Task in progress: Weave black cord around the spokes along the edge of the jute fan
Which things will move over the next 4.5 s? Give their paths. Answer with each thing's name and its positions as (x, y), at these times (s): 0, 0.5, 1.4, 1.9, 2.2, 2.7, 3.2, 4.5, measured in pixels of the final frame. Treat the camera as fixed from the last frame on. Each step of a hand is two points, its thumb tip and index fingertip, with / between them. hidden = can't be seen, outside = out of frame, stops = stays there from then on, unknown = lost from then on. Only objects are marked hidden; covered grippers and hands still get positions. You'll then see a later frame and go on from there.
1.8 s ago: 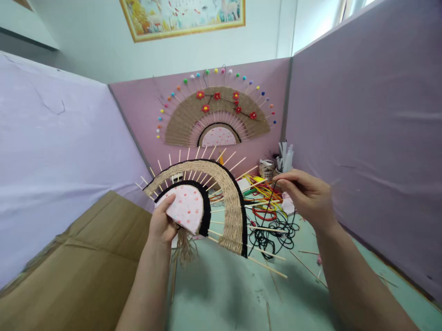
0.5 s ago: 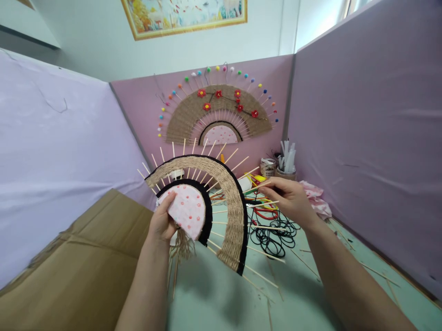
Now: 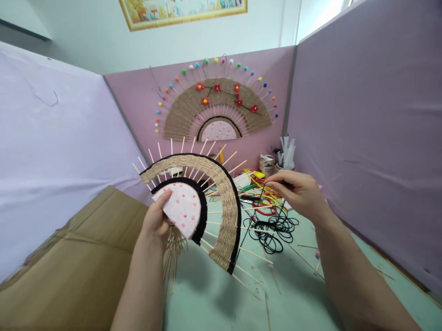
woven jute fan with bare wooden spokes: (202, 198) (207, 202) (201, 203) (196, 205) (200, 208) (203, 208) (207, 212) (206, 219)
left hand: (173, 193)/(175, 189) (178, 195)/(181, 193) (171, 186)/(176, 190) (168, 187)/(170, 194) (171, 188)/(174, 194) (176, 188)/(179, 193) (180, 189)/(181, 196) (183, 190)/(186, 194)
right hand: (268, 183)/(266, 186) (254, 190)/(253, 195) (243, 197)/(242, 200) (250, 193)/(249, 194) (256, 190)/(255, 190) (251, 189)/(250, 192) (249, 192)/(249, 194) (260, 185)/(259, 188)

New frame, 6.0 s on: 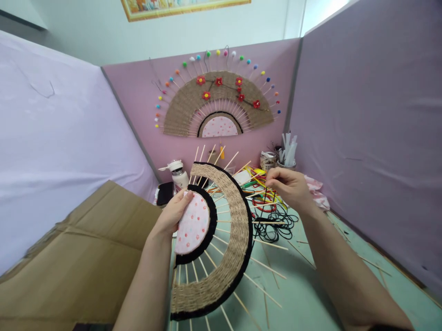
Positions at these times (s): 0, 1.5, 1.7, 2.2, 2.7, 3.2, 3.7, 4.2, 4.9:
woven jute fan with bare wooden spokes: (213, 223) (217, 227) (217, 229) (220, 232) (226, 239) (231, 246) (231, 248) (236, 253) (242, 266)
black cord: (274, 223) (274, 224) (274, 223) (276, 222) (279, 222) (281, 222) (280, 218) (281, 216) (280, 224)
left hand: (194, 192)/(194, 196) (197, 197)/(201, 191) (198, 197)/(201, 193) (201, 199)/(204, 195) (207, 203)/(211, 197) (211, 209)/(215, 200) (212, 210)/(217, 201) (215, 214)/(219, 209) unknown
right hand: (264, 181)/(269, 186) (262, 181)/(262, 180) (269, 178)/(269, 175) (269, 177)/(270, 174) (256, 186)/(256, 183) (254, 184)/(256, 182) (269, 174)/(269, 172) (269, 173)/(270, 171) (249, 186)/(250, 183)

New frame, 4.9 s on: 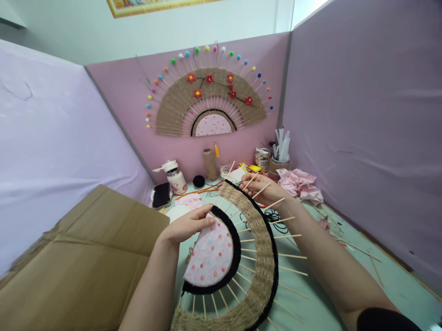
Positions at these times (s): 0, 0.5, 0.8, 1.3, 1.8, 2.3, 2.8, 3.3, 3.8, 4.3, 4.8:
woven jute fan with bare wooden spokes: (239, 264) (244, 276) (248, 279) (254, 282) (257, 286) (263, 287) (257, 281) (250, 275) (249, 271) (247, 270) (244, 273)
right hand: (244, 184)/(244, 181) (245, 186)/(245, 183) (255, 175)/(256, 173) (257, 171)/(257, 169) (248, 177)/(248, 175) (250, 178)/(250, 173) (259, 176)/(259, 171) (249, 182)/(247, 182) (243, 191)/(238, 191) (241, 194)/(237, 194) (237, 195)/(233, 196)

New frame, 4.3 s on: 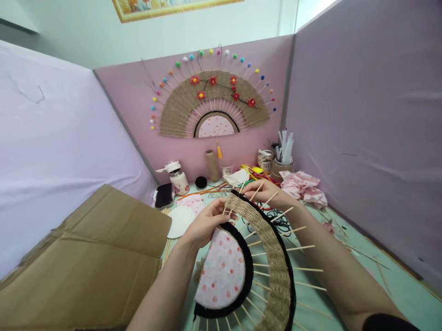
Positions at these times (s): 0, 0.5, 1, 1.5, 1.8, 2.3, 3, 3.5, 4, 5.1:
woven jute fan with bare wooden spokes: (249, 272) (246, 275) (247, 274) (242, 275) (243, 275) (241, 275) (232, 273) (230, 268) (224, 259) (224, 253)
left hand: (232, 218)/(235, 202) (227, 215)/(229, 188) (227, 212)/(227, 192) (225, 207)/(228, 188) (226, 203)/(229, 190) (229, 208)/(226, 186) (218, 203)/(222, 190) (212, 201)/(213, 182) (201, 195)/(199, 177) (186, 191)/(185, 174)
right hand: (243, 195)/(239, 196) (239, 196)/(235, 197) (245, 190)/(245, 193) (251, 186)/(252, 189) (257, 175)/(261, 180) (258, 183)/(260, 186) (250, 210)/(250, 210) (253, 199)/(252, 200) (257, 185)/(255, 187) (255, 200)/(252, 200)

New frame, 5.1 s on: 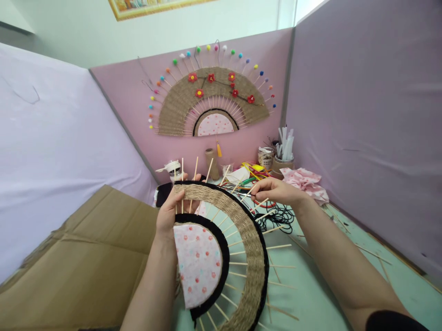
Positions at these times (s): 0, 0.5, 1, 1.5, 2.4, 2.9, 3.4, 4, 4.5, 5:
woven jute fan with bare wooden spokes: (225, 252) (226, 250) (224, 246) (225, 243) (224, 239) (231, 240) (234, 210) (227, 205) (233, 210) (227, 203)
left hand: (186, 190)/(184, 173) (185, 189)/(184, 172) (178, 188)/(176, 172) (176, 187)/(175, 172) (178, 189)/(179, 176) (187, 189)/(192, 182) (211, 197)/(212, 193) (204, 192)/(204, 190) (206, 201)/(207, 200) (206, 191)/(202, 188)
right hand: (255, 198)/(253, 198) (261, 179)/(259, 180) (256, 194)/(254, 195) (243, 205)/(242, 201) (244, 191)/(238, 194) (242, 197)/(247, 202) (250, 182)/(251, 186) (249, 179)/(251, 186) (249, 178)/(255, 184) (251, 177)/(248, 181)

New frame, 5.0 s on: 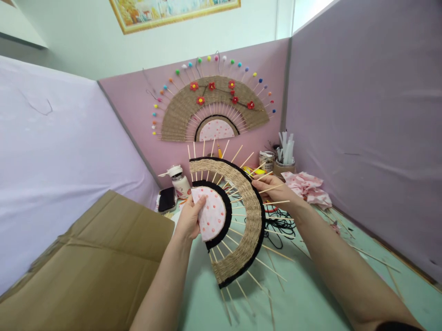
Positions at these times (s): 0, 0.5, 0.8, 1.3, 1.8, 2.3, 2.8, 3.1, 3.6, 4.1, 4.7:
woven jute fan with bare wooden spokes: (229, 208) (223, 209) (219, 206) (216, 204) (216, 202) (213, 201) (206, 197) (205, 195) (207, 194) (206, 193) (202, 190)
left hand: (208, 196)/(204, 193) (202, 195)/(199, 191) (198, 194)/(195, 191) (195, 193)/(192, 190) (192, 192)/(190, 188) (189, 191)/(186, 187) (180, 190)/(178, 187) (179, 190)/(178, 186) (181, 190)/(179, 186) (180, 190)/(178, 186) (175, 190)/(172, 186)
right hand: (251, 182)/(249, 186) (255, 181)/(252, 177) (264, 172)/(261, 173) (265, 170)/(264, 168) (253, 186)/(246, 184) (257, 186)/(250, 184) (261, 178)/(256, 178) (260, 178)/(253, 175) (247, 190)/(240, 189) (252, 186)/(247, 186) (260, 180)/(255, 180)

